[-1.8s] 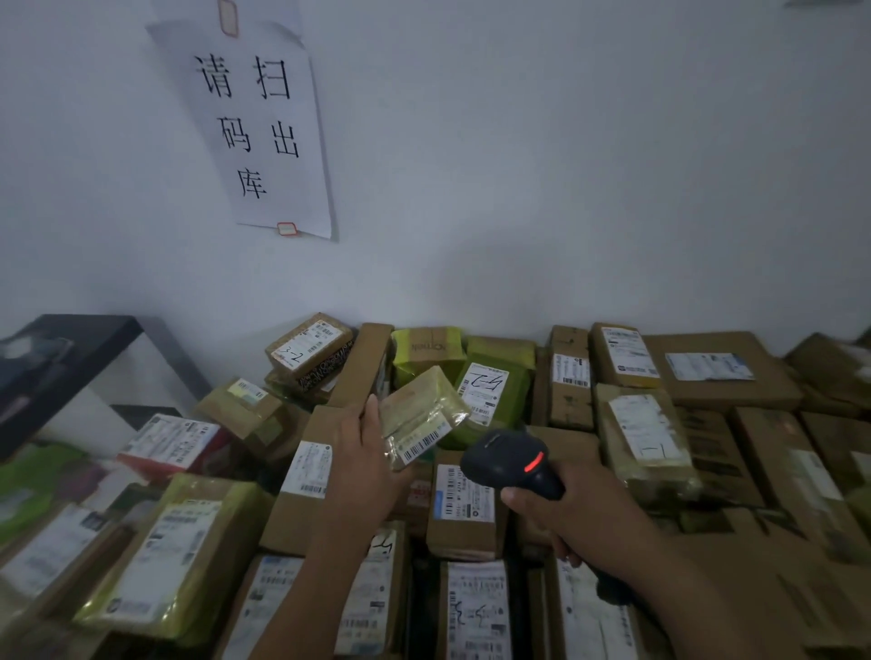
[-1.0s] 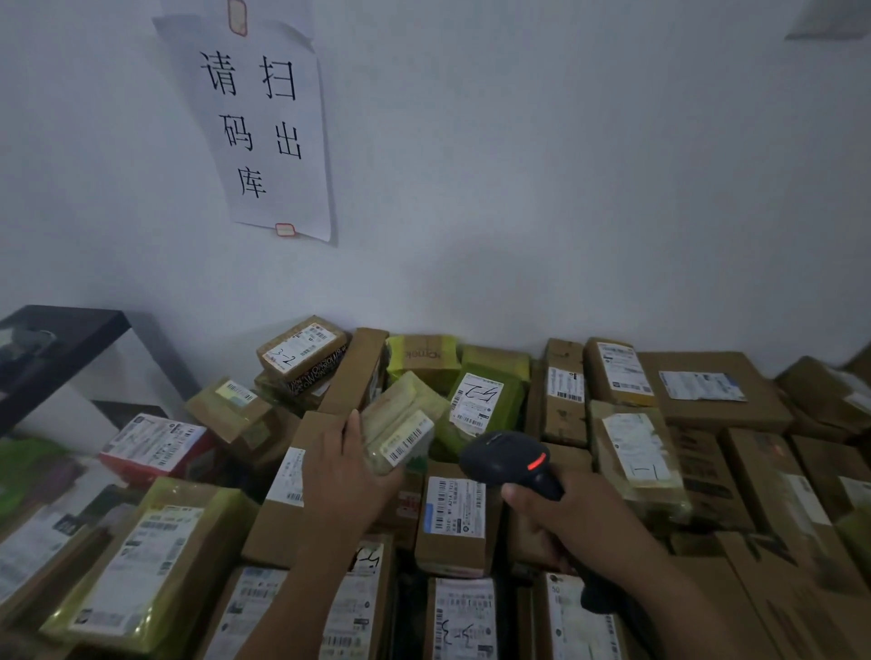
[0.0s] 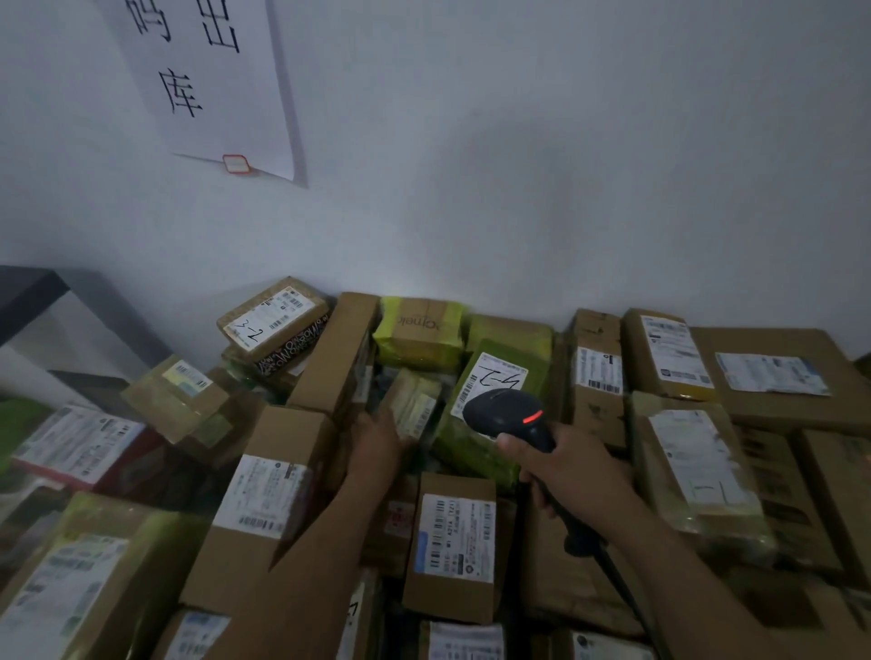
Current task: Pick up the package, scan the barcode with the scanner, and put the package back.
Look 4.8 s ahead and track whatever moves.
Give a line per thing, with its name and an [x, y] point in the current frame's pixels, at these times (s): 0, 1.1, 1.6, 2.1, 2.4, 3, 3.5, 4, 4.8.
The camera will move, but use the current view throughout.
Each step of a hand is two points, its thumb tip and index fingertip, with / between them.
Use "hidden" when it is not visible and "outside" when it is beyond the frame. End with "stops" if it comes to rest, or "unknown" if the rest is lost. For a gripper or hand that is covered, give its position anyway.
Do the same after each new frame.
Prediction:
black handheld barcode scanner: [523, 430] [494, 525] [516, 517] outside outside outside outside outside outside
small box with red-printed and yellow tape: [392, 524] [388, 511] [385, 475] [371, 616] outside outside outside outside outside
left hand: [411, 437]/[386, 412] [416, 529]/[366, 489] [411, 509]/[348, 445] [304, 640]/[352, 595] outside/[338, 632] outside outside outside outside/[291, 619]
right hand: [497, 438]/[518, 463] [469, 536]/[493, 582] [490, 524]/[503, 572] outside/[491, 593] outside outside unknown

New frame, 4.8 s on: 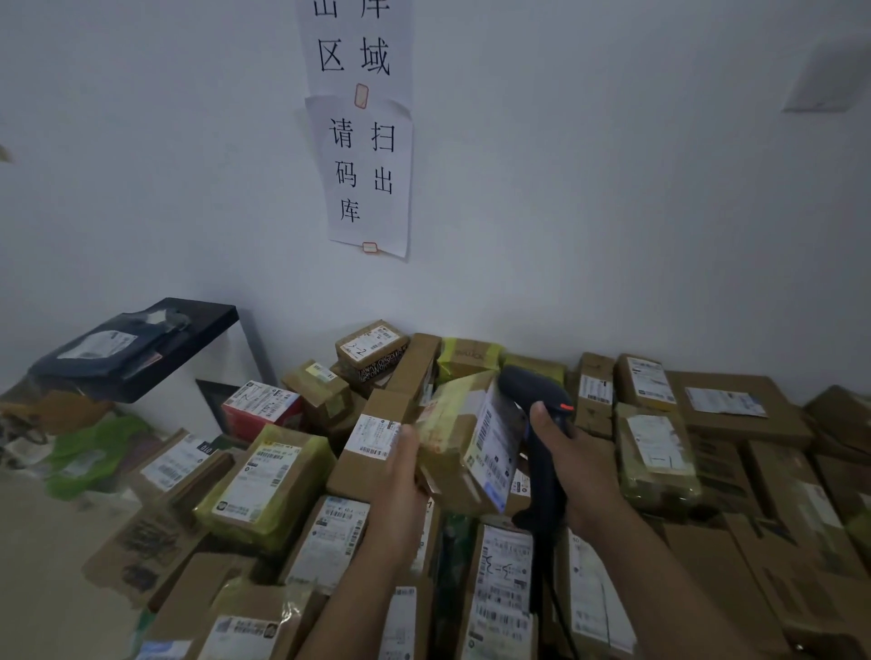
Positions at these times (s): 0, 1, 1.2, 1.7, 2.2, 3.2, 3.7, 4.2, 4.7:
black handheld barcode scanner: [543, 425] [542, 422] [543, 431] [519, 442] [514, 492] [512, 530] [509, 545] [532, 570] [528, 565]
small box with red-printed and yellow tape: [470, 442] [442, 438] [441, 455] [449, 474] stops
brown box with label marked 1-4: [425, 533] [425, 533] [425, 533] [425, 533] [410, 520] [403, 503] [393, 492] [365, 479] [372, 481]
left hand: [415, 426]/[434, 420] [459, 464]/[433, 414] [459, 473]/[426, 435] [433, 466]/[422, 451] [444, 549]/[370, 502] [385, 545]/[351, 490] [349, 513]/[319, 508] [357, 518]/[308, 509] [364, 519]/[316, 509]
right hand: [529, 407]/[515, 411] [525, 422]/[528, 453] [528, 432]/[532, 464] [502, 441]/[510, 473] [495, 496]/[503, 525] [497, 554]/[492, 548] [488, 558]/[499, 581] [518, 549]/[514, 599] [514, 548]/[508, 600]

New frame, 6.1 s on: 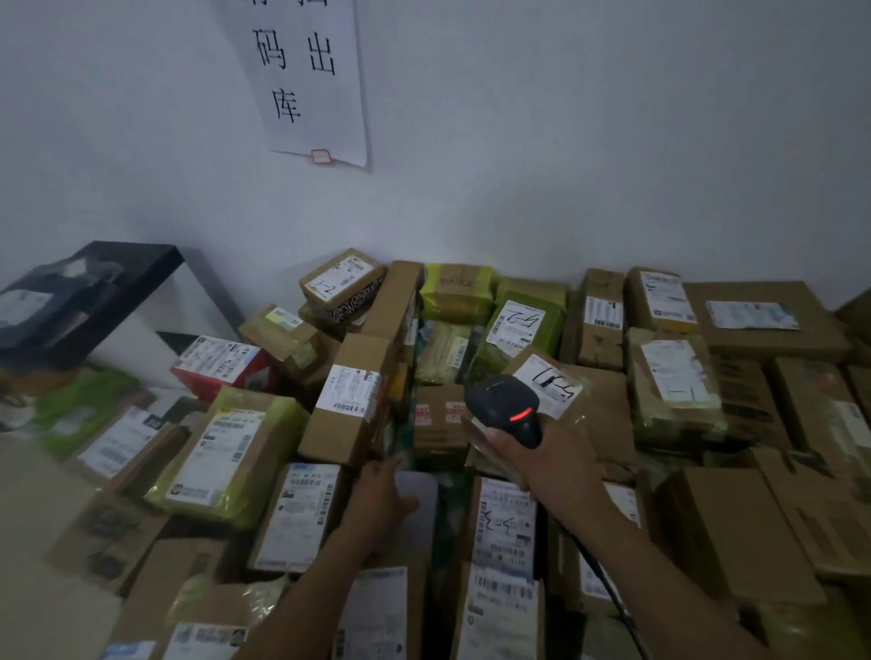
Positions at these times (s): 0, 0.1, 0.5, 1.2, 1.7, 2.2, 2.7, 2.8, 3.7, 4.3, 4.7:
black handheld barcode scanner: [509, 408] [513, 401] [517, 397] [557, 432] [585, 471] [606, 527] [586, 512] [573, 502] [550, 510] [543, 471] [531, 450]
white plastic mailer bag: [411, 510] [411, 509] [418, 527] [452, 440] [456, 575] [457, 619] [441, 573] [434, 576] [309, 541] [356, 494] [402, 484]
left hand: [415, 500]/[401, 461] [418, 505]/[405, 462] [403, 494]/[409, 498] [376, 418]/[384, 417] [403, 486]/[357, 453] [414, 534]/[406, 543] [433, 510]/[413, 462] [420, 508]/[385, 448] [352, 503]/[272, 447] [365, 476]/[333, 433] [405, 486]/[390, 473]
right hand: [487, 429]/[509, 443] [490, 419]/[510, 433] [498, 414]/[514, 427] [558, 414]/[512, 414] [601, 467]/[525, 451] [660, 556]/[522, 491] [610, 491]/[534, 518] [585, 490]/[520, 500] [535, 532]/[538, 558] [526, 484]/[530, 508] [510, 457]/[518, 484]

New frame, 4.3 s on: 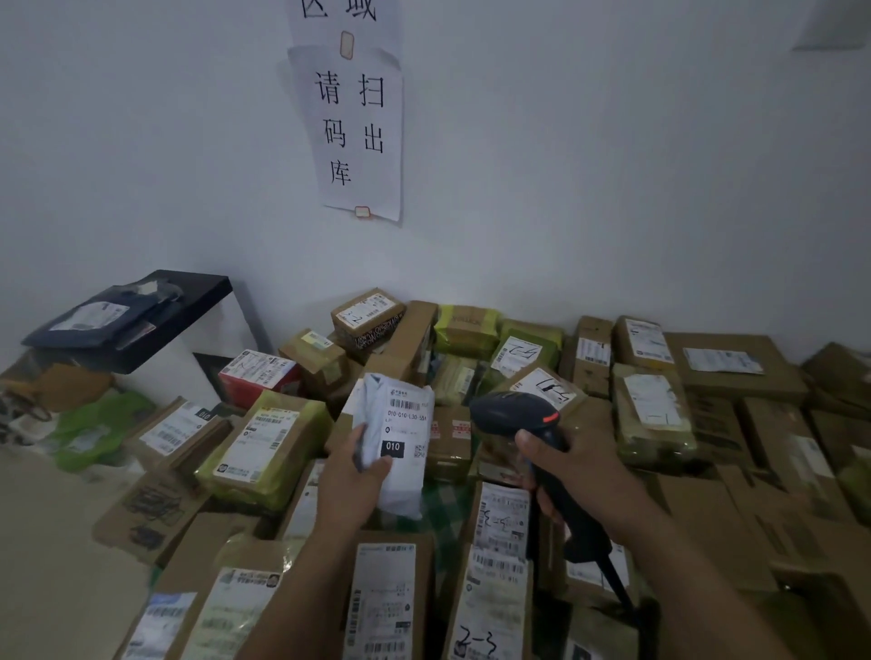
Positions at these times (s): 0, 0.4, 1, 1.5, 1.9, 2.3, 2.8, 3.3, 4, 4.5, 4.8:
black handheld barcode scanner: [532, 431] [525, 435] [486, 437] [515, 434] [518, 437] [527, 435] [607, 429] [561, 431] [532, 450] [586, 453] [613, 446]
brown box with label marked 1-4: [542, 395] [542, 395] [542, 395] [542, 395] [542, 395] [542, 395] [555, 411] [499, 417] [427, 478] stops
white plastic mailer bag: [392, 442] [421, 484] [438, 481] [434, 498] [424, 513] [428, 520] [419, 520] stops
small brown box with blue-striped label: [494, 374] [494, 374] [494, 374] [494, 374] [494, 374] [494, 374] [494, 374] [494, 374] [494, 374] [494, 374] [512, 405]
left hand: [388, 457]/[363, 422] [417, 479]/[404, 470] [431, 457]/[423, 444] [437, 487]/[414, 450] [437, 508]/[407, 472] [429, 512]/[411, 476] [532, 422]/[524, 424] [486, 446]/[464, 429] [421, 504]/[404, 485] [493, 470]/[458, 416] [518, 477]/[491, 399]
right hand: [519, 433]/[522, 466] [508, 438]/[514, 463] [480, 429]/[469, 432] [504, 435]/[495, 439] [507, 435]/[502, 431] [516, 436]/[509, 443] [593, 422]/[591, 431] [547, 429]/[537, 435] [519, 449]/[512, 457] [572, 453]/[562, 475] [597, 447]/[592, 480]

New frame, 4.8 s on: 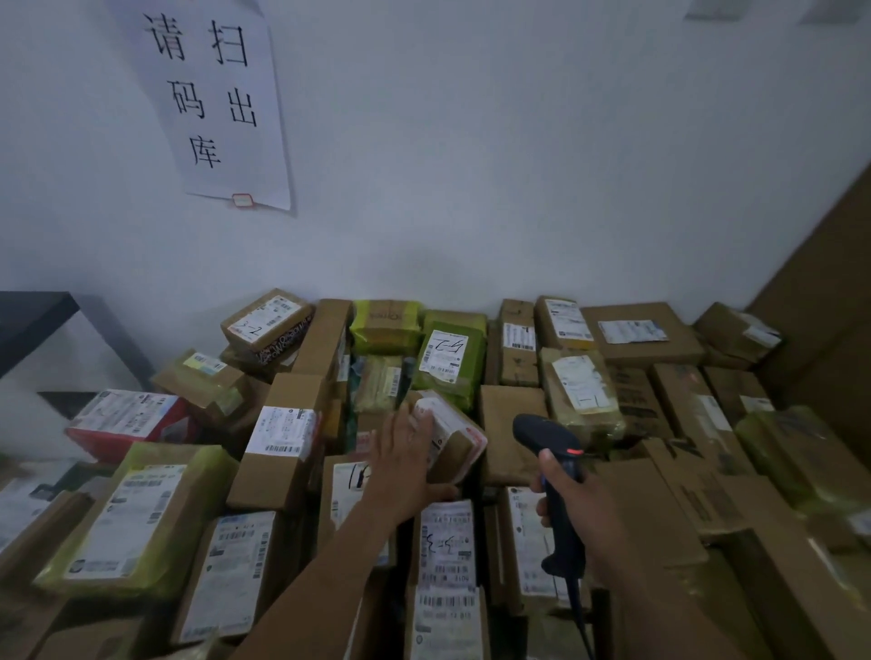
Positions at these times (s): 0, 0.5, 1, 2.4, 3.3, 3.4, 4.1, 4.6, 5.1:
black handheld barcode scanner: [554, 449] [556, 446] [544, 472] outside outside outside outside outside outside
small brown box with blue-striped label: [446, 435] [446, 447] [428, 448] stops
larger brown box with white and blue label: [365, 623] [365, 623] [365, 623] outside outside outside outside [472, 622] [486, 613]
left hand: [459, 489]/[421, 408] [461, 476]/[439, 388] [422, 502]/[417, 452] outside outside outside outside [426, 641]/[419, 618] outside
right hand: [539, 452]/[536, 489] [541, 448]/[540, 479] [525, 472]/[521, 502] outside outside outside outside outside outside

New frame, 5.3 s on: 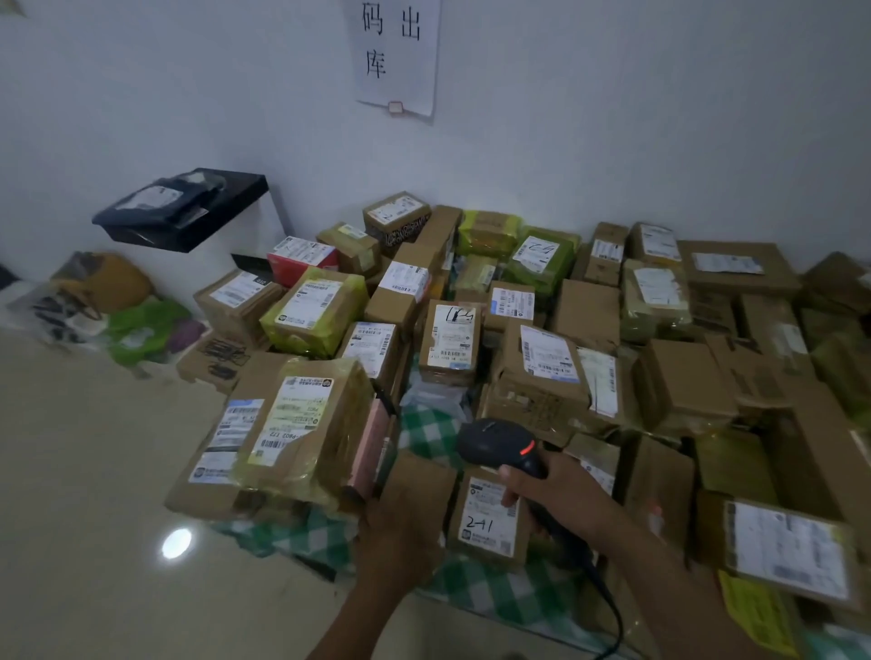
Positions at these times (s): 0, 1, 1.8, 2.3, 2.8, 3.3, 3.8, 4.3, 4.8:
black handheld barcode scanner: [508, 453] [488, 401] [510, 409] [540, 373] [576, 383] [622, 382] [615, 369] [495, 392] [499, 415]
larger brown box with white and blue label: [540, 372] [540, 372] [540, 372] [540, 372] [540, 372] [540, 372] [539, 351] [419, 409] [432, 432]
oblong brown box with side label: [414, 504] [382, 400] [387, 377] [396, 394] [425, 451] [426, 443] [428, 435] hidden hidden
left hand: [444, 533]/[385, 489] [390, 434]/[361, 377] [369, 389]/[367, 347] [424, 438]/[389, 384] [449, 473]/[406, 435] [478, 370]/[473, 365] [517, 364]/[501, 354] [392, 426]/[371, 406] [416, 446]/[414, 422]
right hand: [498, 469]/[504, 484] [479, 419]/[489, 442] [499, 427]/[497, 417] [527, 393]/[537, 420] [563, 397]/[567, 430] [611, 374]/[597, 406] [615, 366]/[586, 386] [485, 397]/[472, 419] [482, 424]/[481, 449]

